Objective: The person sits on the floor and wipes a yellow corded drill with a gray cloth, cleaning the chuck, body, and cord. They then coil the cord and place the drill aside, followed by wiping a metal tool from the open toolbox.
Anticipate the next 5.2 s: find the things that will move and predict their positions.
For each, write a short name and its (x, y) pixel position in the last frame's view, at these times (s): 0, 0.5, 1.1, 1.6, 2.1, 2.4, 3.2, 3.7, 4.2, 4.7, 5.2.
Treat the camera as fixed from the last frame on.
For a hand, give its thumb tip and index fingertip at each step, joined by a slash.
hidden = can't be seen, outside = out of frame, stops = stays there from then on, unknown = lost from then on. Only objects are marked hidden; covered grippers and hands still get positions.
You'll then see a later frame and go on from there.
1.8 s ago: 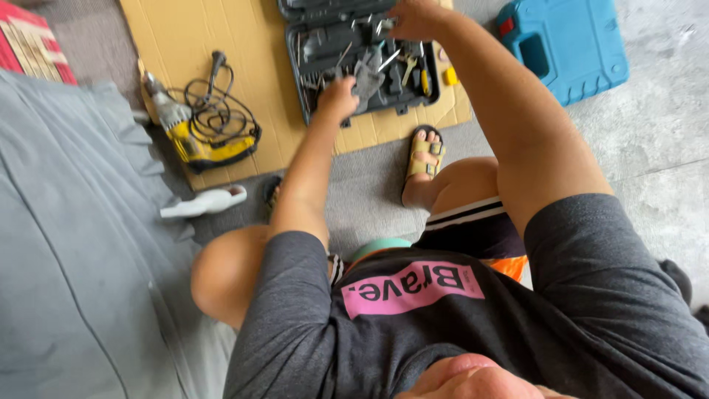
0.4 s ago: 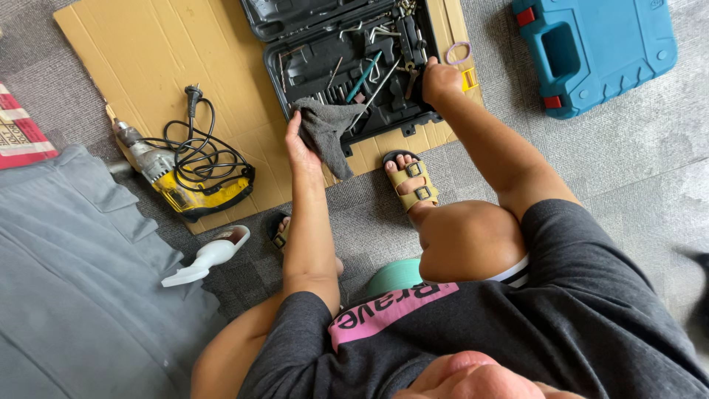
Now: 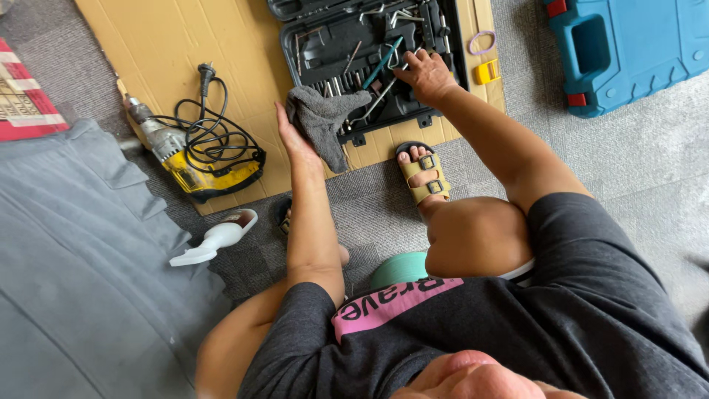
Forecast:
gray cloth: (320, 120) (289, 123) (354, 67) (342, 55) (343, 28) (358, 39) (341, 43) (350, 66) (354, 36) (358, 59) (343, 59)
long bent metal tool: (378, 99) (370, 70) (354, 71) (350, 59) (337, 42) (335, 18) (369, 74) (386, 77) (391, 54) (386, 71) (387, 49)
left hand: (273, 103)/(298, 91) (242, 116)/(261, 98) (330, 38)/(333, 39) (323, 6)/(326, 10) (305, 13)/(318, 15) (333, 6)/(334, 13) (313, 6)/(305, 5) (309, 26)/(339, 32) (326, 18)/(338, 14) (302, 18)/(336, 28) (298, 23)/(320, 18)
right hand: (419, 80)/(398, 69) (398, 73)/(397, 70) (370, 90)/(370, 99) (369, 85)/(369, 99) (371, 78)/(372, 95) (373, 74)/(376, 90) (368, 76)/(373, 92) (384, 81)/(387, 99) (393, 67)/(393, 84) (382, 79)/(381, 94) (390, 68)/(391, 68)

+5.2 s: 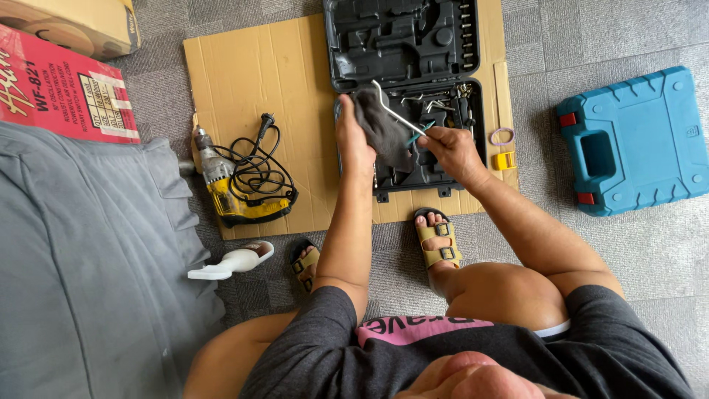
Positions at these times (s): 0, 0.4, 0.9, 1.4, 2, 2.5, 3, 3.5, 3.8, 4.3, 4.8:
gray cloth: (383, 129) (393, 136) (394, 131) (398, 122) (414, 137) (407, 136) (330, 123) (337, 126) (401, 114) (425, 115) (407, 101)
long bent metal tool: (417, 130) (410, 145) (407, 136) (378, 105) (388, 102) (394, 88) (409, 139) (393, 126) (399, 102) (412, 93) (399, 111)
left hand: (351, 96)/(370, 94) (364, 99)/(379, 99) (367, 98)/(385, 104) (369, 95)/(381, 94) (401, 102)/(409, 107) (410, 109)/(400, 102) (410, 137)/(391, 135) (343, 90)/(337, 101) (367, 99)/(378, 89) (419, 99)/(410, 92) (380, 82)/(383, 76)
right hand: (423, 141)/(424, 141) (416, 151)/(416, 163) (416, 139)/(410, 138) (417, 144)/(405, 141) (416, 140)/(406, 142) (422, 135)/(423, 131) (424, 145)/(428, 144) (439, 132)/(444, 145) (422, 134)/(419, 142) (421, 138)/(416, 139) (421, 139)/(417, 151)

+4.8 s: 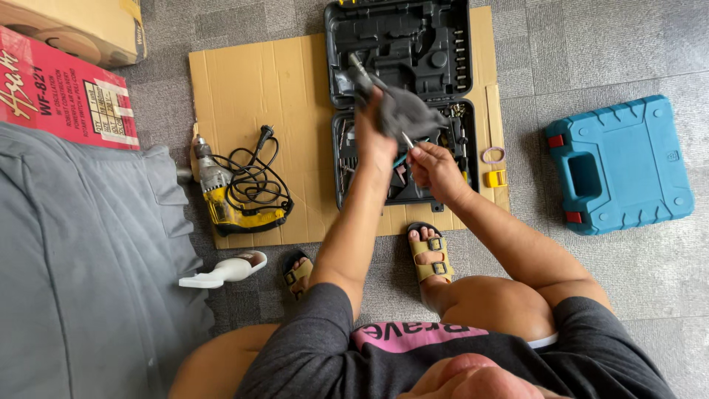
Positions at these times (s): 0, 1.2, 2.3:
gray cloth: (403, 112) (374, 108) (374, 113)
long bent metal tool: (395, 122) (382, 135) (382, 150)
left hand: (377, 93)/(380, 87) (345, 90)/(357, 88) (354, 89)/(358, 89)
right hand: (416, 149)/(413, 160) (406, 169)/(409, 170) (401, 185)/(404, 181)

